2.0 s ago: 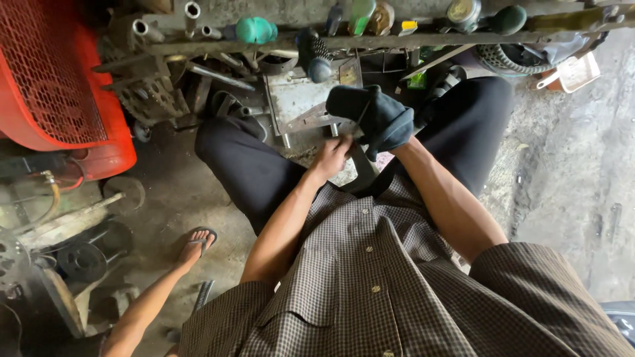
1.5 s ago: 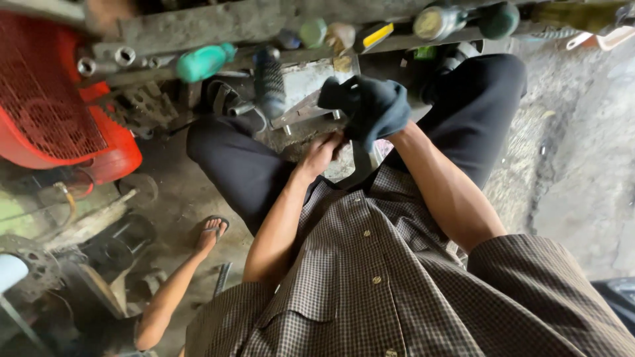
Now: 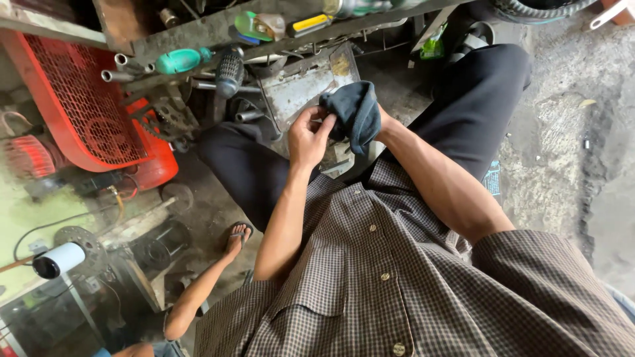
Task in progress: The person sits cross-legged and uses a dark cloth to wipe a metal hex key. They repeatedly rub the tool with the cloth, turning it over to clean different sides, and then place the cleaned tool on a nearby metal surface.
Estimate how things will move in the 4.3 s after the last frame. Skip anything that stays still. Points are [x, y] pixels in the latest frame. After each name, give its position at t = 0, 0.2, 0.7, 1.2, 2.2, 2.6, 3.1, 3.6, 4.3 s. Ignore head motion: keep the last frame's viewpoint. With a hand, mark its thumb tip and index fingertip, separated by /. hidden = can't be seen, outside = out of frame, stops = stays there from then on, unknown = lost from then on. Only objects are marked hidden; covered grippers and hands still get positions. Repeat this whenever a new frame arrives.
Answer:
dark blue-grey cloth: [353, 113] [359, 109] [367, 103] [367, 98] [359, 88] [363, 92] [366, 92] [362, 107] [358, 106]
metal hex key: [317, 120] [322, 118] [333, 112] [334, 106] [326, 106] [320, 105] [325, 112] [303, 114] [315, 117]
left hand: [332, 117]/[327, 110] [333, 114]/[331, 108] [334, 119]/[325, 109] [332, 124]/[327, 120] [323, 126]/[318, 128] [320, 126]/[318, 126] [323, 131]/[322, 131] [305, 128]/[301, 125] [307, 129]/[303, 127]
right hand: [344, 110]/[334, 100] [352, 103]/[338, 96] [342, 110]/[341, 100] [348, 113]/[350, 101] [357, 90]/[356, 73] [351, 90]/[348, 81] [348, 98]/[348, 91] [335, 113]/[330, 103] [329, 99]/[321, 108]

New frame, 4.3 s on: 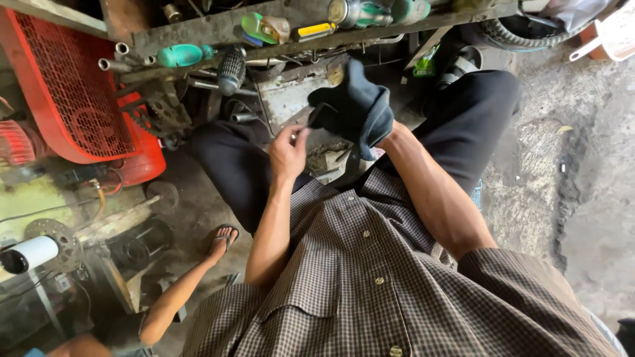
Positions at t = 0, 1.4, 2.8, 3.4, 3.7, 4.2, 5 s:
dark blue-grey cloth: [357, 109] [356, 111] [351, 106] [368, 89] [367, 91] [355, 98] [370, 90]
metal hex key: [314, 117] [304, 114] [316, 118] [328, 103] [324, 99] [333, 122] [337, 115]
left hand: [305, 128]/[301, 126] [296, 126]/[292, 122] [288, 115]/[316, 125] [284, 115]/[320, 120] [307, 125]/[316, 129] [301, 119]/[338, 131] [284, 109]/[340, 109]
right hand: [329, 100]/[321, 109] [342, 113]/[341, 108] [337, 110]/[334, 97] [349, 79]/[347, 76] [354, 85]/[350, 82] [338, 82]/[330, 86] [358, 75]/[347, 71]

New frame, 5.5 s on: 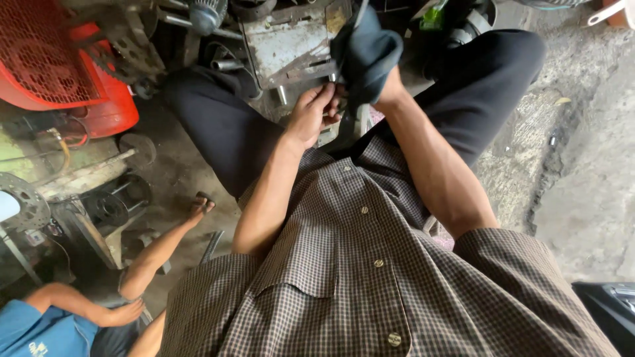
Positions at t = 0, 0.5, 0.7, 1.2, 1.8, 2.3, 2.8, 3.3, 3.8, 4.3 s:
dark blue-grey cloth: [367, 56] [408, 43] [369, 57] [384, 46] [365, 70] [350, 89] [342, 84] [340, 83] [336, 85] [336, 97]
metal hex key: [343, 69] [365, 75] [351, 68] [349, 96] [337, 108] [326, 100] [315, 91] [284, 78] [296, 79] hidden
left hand: [331, 86]/[341, 93] [335, 102]/[343, 113] [336, 100]/[343, 108] [336, 114]/[342, 122] [327, 105]/[335, 111] [321, 87]/[317, 81] [317, 91]/[318, 108] [262, 79]/[266, 97] [290, 86]/[293, 104] [309, 105]/[306, 105]
right hand: [355, 55]/[350, 45] [408, 0]/[391, 13] [368, 33]/[348, 34] [358, 38]/[347, 33] [350, 69]/[332, 63] [338, 105]/[329, 90] [321, 95]/[324, 82] [320, 91]/[321, 85] [321, 100]/[320, 82] [323, 114]/[314, 101]

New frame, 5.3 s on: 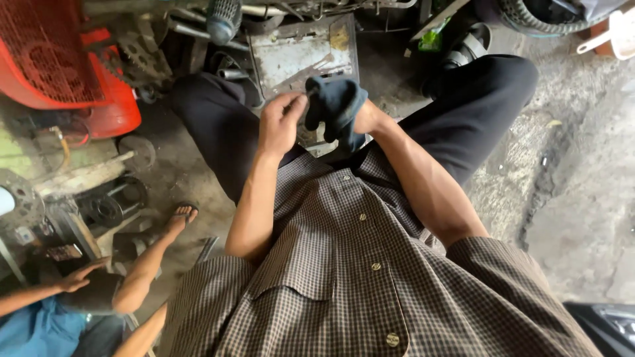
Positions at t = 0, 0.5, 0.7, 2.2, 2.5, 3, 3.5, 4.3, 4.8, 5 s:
dark blue-grey cloth: [335, 107] [343, 103] [338, 101] [349, 73] [357, 73] [373, 64] [385, 72] [403, 82] [424, 70] [523, 88]
metal hex key: hidden [280, 79] [275, 85] hidden [320, 72] [303, 63] [461, 55] outside outside outside
left hand: [301, 99]/[303, 98] [242, 80]/[251, 83] [306, 96]/[310, 86] [323, 101]/[314, 101] [321, 100]/[318, 95] [317, 89]/[315, 86] [497, 46]/[508, 26] outside outside outside
right hand: [323, 121]/[312, 109] [334, 123]/[339, 108] [330, 116]/[322, 105] [335, 90]/[332, 73] [347, 62]/[341, 62] [362, 52]/[352, 45] [370, 53]/[364, 49] [377, 33]/[375, 8] [409, 44]/[411, 33] [472, 64]/[487, 46]

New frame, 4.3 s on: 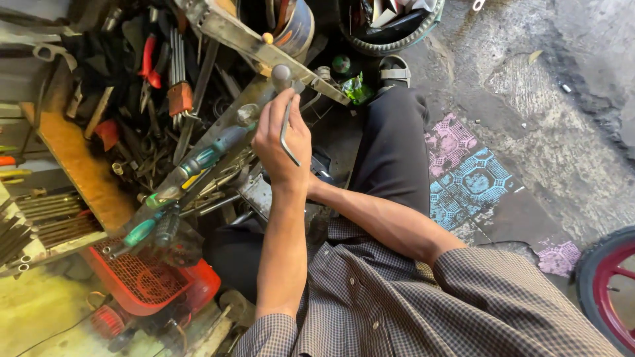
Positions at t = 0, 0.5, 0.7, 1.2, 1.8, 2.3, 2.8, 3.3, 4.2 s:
dark blue-grey cloth: [319, 171] [319, 158] [378, 121] [340, 115] [329, 113] [332, 91] [354, 103] [309, 127] [309, 138]
metal hex key: [284, 133] [293, 107] [301, 108] [306, 98] [296, 98] [289, 106] hidden hidden hidden
left hand: [295, 95]/[291, 90] [299, 85]/[281, 89] [296, 86]/[275, 89] [282, 92]/[259, 52] [292, 92]/[270, 63] [284, 113]/[261, 93] [305, 176]/[271, 158] [300, 235]/[282, 223] [309, 239]/[296, 224]
right hand: [274, 167]/[265, 153] [292, 159]/[292, 149] [331, 141]/[331, 123] [324, 121]/[340, 87] [307, 105]/[312, 85] [305, 79]/[309, 67] [368, 78]/[351, 74] [292, 108]/[293, 103] [308, 117]/[302, 113]

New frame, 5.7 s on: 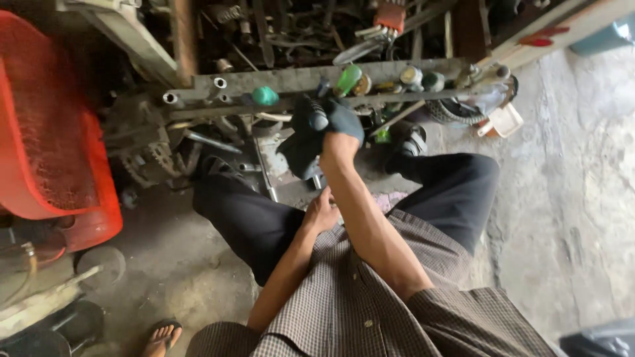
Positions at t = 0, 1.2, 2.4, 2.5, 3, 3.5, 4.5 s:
dark blue-grey cloth: [319, 133] [301, 127] [284, 129] [287, 131] [292, 133] [269, 126] [231, 124]
black and grey handled screwdriver: [316, 115] [316, 115] [284, 70] [284, 77] [304, 92] [296, 96] [296, 96]
left hand: [346, 203]/[334, 187] [267, 121]/[248, 103] [296, 86]/[285, 55] [295, 92]/[286, 59] [306, 107]/[308, 79] [232, 114]/[223, 96] [159, 177]/[154, 175]
right hand: [326, 118]/[323, 117] [285, 112]/[282, 110] [264, 113]/[269, 97] [264, 113]/[269, 97] [266, 131]/[264, 110] [263, 106]/[254, 107] [211, 120]/[213, 117]

